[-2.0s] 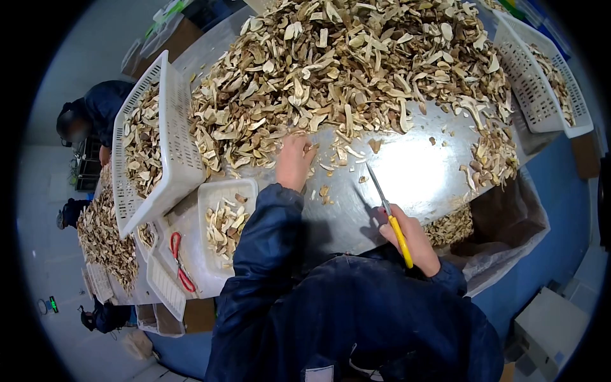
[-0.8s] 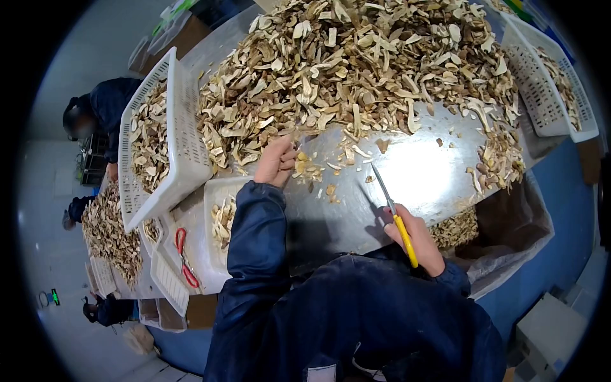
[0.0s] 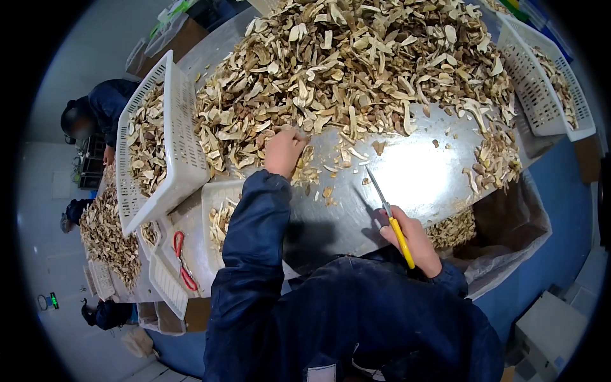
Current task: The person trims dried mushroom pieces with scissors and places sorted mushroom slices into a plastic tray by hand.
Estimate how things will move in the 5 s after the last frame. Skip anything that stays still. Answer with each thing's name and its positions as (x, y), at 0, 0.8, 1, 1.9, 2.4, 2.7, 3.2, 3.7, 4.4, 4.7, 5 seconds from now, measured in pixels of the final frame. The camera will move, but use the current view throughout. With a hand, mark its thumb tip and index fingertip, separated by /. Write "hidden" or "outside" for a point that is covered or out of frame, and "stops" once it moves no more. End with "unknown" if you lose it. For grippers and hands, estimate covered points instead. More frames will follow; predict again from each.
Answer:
scissors with yellow and red handles: (390, 216) (374, 230) (371, 226) (387, 211) (432, 219) (437, 215) (403, 205) (383, 220) (380, 216) (389, 217) (387, 212)
small handful of dried mushroom bits: hidden (311, 194) (323, 206) hidden hidden hidden hidden hidden hidden hidden hidden
cluster of mushroom scraps: (305, 171) (305, 171) (305, 171) (305, 171) (470, 180) hidden hidden hidden hidden hidden hidden
long thin mushroom slice: hidden hidden hidden hidden hidden hidden (349, 137) (352, 161) hidden hidden hidden
left hand: (301, 140)/(299, 136) (325, 184)/(323, 182) (337, 198)/(336, 194) (295, 200)/(278, 179) (454, 209)/(462, 179) (367, 124)/(374, 112) (346, 147)/(352, 147) (341, 174)/(345, 173) (320, 162)/(324, 157) (319, 124)/(313, 125) (330, 154)/(330, 154)
right hand: (379, 232)/(387, 215) (364, 249)/(369, 221) (359, 246)/(364, 218) (380, 220)/(372, 214) (426, 227)/(413, 211) (433, 225)/(417, 207) (392, 220)/(394, 212) (371, 239)/(379, 214) (373, 225)/(370, 229) (382, 226)/(379, 229) (376, 228)/(383, 215)

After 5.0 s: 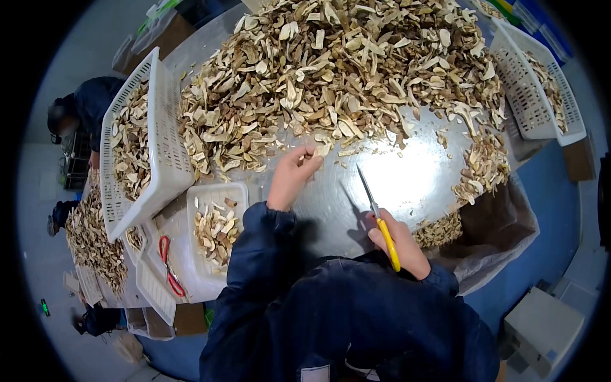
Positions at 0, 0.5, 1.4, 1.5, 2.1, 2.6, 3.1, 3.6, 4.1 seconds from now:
scissors with yellow and red handles: (378, 217) (370, 228) (383, 223) (385, 223) (383, 220) (386, 223) (387, 222) (384, 226) (365, 237)
handful of dried mushroom slices: (321, 150) (305, 179) hidden hidden (288, 178) (316, 156) (283, 178) (317, 181) (317, 197)
left hand: (320, 158)/(320, 158) (304, 172)/(315, 172) (310, 124)/(311, 117) (319, 120)/(316, 110) (285, 156)/(295, 154) (328, 156)/(325, 154) (278, 153)/(282, 156) (328, 185)/(326, 181) (329, 194)/(326, 188)
right hand: (366, 233)/(373, 220) (364, 243)/(365, 234) (374, 239)/(378, 229) (375, 239)/(380, 230) (373, 236)/(378, 226) (376, 237)/(381, 227) (376, 237)/(381, 226) (372, 241)/(382, 229) (357, 250)/(372, 237)

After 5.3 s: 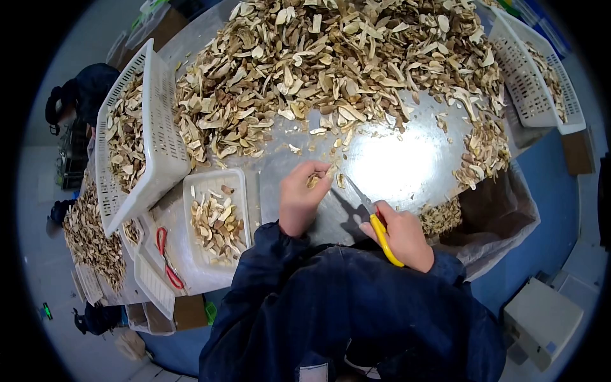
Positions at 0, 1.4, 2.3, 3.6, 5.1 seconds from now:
scissors with yellow and red handles: (372, 215) (392, 206) (397, 198) (397, 206) (385, 203)
handful of dried mushroom slices: (314, 180) hidden hidden hidden (339, 169)
left hand: (326, 178)/(325, 170) (308, 141)/(306, 131) (330, 137)/(330, 126) (332, 112)/(328, 106) (331, 157)/(335, 155)
right hand: (360, 229)/(377, 219) (379, 221)/(393, 213) (383, 214)/(395, 193) (385, 220)/(397, 199) (372, 217)/(383, 202)

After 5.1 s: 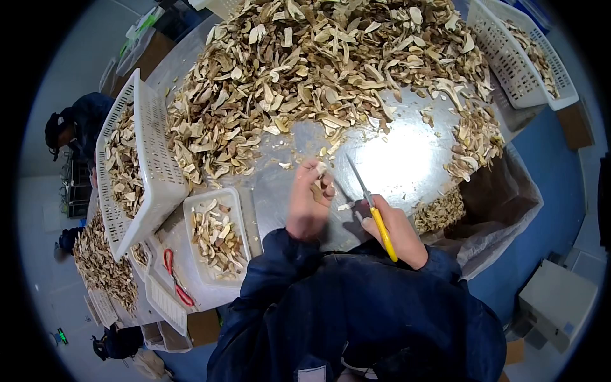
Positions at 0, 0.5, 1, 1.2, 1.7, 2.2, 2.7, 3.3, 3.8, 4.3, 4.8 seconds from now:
scissors with yellow and red handles: (372, 207) (388, 206) (371, 209) (368, 212) (361, 215) (357, 213) (379, 205) (376, 207) (367, 215) stops
handful of dried mushroom slices: (322, 180) (315, 170) (308, 161) (303, 164) (296, 172) (312, 183) (309, 178) (305, 174) (310, 180) (314, 174) (313, 175)
curved pale mushroom slice: hidden hidden (324, 124) (324, 124) (324, 124) (324, 124) (331, 124) (311, 154) (318, 175) (327, 171) hidden
left hand: (312, 169)/(316, 166) (331, 118)/(328, 112) (310, 147)/(310, 123) (300, 147)/(300, 130) (299, 153)/(296, 150) (324, 178)/(324, 177) (325, 126)/(325, 118) (306, 151)/(316, 150) (315, 175)/(322, 161) (325, 180)/(326, 163) (324, 184)/(324, 177)
right hand: (360, 223)/(370, 206) (375, 221)/(387, 205) (359, 226)/(371, 208) (357, 230)/(368, 212) (349, 235)/(360, 212) (347, 228)/(353, 223) (370, 217)/(372, 214) (366, 220)/(371, 213) (358, 235)/(367, 208) (355, 231)/(367, 214) (356, 235)/(368, 221)

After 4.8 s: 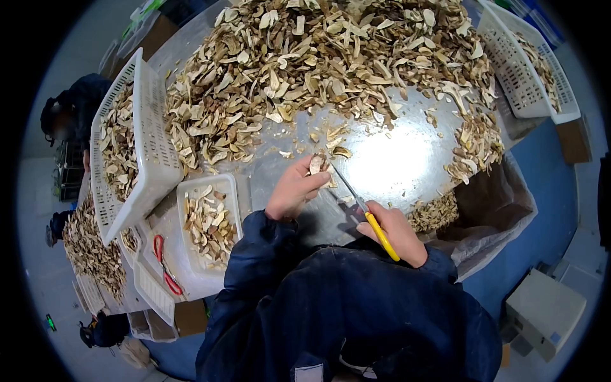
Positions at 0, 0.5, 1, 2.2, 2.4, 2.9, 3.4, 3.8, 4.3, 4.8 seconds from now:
scissors with yellow and red handles: (367, 212) (369, 198) (358, 212) (383, 191) (378, 193) (359, 211) (351, 216) (351, 217) (348, 222) (356, 220)
handful of dried mushroom slices: (316, 165) (192, 225) hidden hidden hidden hidden hidden hidden hidden hidden
small white mushroom piece: hidden hidden hidden (295, 169) (286, 178) (297, 186) (303, 186) (303, 186) (308, 189) (303, 195)
left hand: (327, 175)/(327, 167) (197, 226)/(184, 217) (244, 134)/(227, 114) (289, 167)/(295, 160) (270, 168)/(294, 157) (301, 187)/(310, 173) (302, 192)/(310, 174) (300, 189)/(311, 184) (312, 198)/(320, 198) (300, 196)/(310, 201)
right hand: (356, 229)/(368, 216) (357, 214)/(367, 200) (354, 224)/(352, 223) (389, 185)/(362, 196) (382, 188)/(356, 200) (348, 228)/(356, 202) (343, 235)/(354, 200) (343, 237)/(355, 199) (339, 238)/(352, 210) (343, 234)/(358, 221)

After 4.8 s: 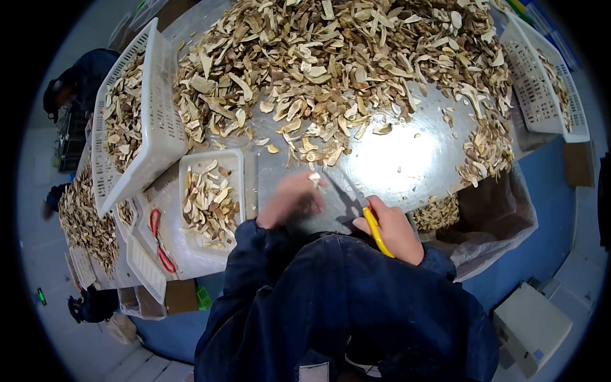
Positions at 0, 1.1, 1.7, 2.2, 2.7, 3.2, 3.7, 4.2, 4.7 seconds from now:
scissors with yellow and red handles: (367, 209) (378, 194) (382, 194) stops
small brown mushroom piece: hidden hidden (219, 145) (215, 157) hidden hidden hidden hidden hidden
beige dried mushroom slice: hidden hidden hidden hidden hidden hidden hidden (285, 123) (263, 121)
left hand: (312, 179)/(322, 185) (247, 139)/(248, 135) (231, 144)/(229, 136) (225, 158)/(218, 153) (266, 110)/(257, 111) (283, 119)/(276, 114) (276, 132)/(269, 121) (289, 136)/(289, 129) (277, 119)/(274, 118)
right hand: (353, 222)/(368, 211) (367, 208)/(382, 201) (369, 208)/(385, 200) (373, 206)/(388, 197) (376, 209)/(391, 202) stops

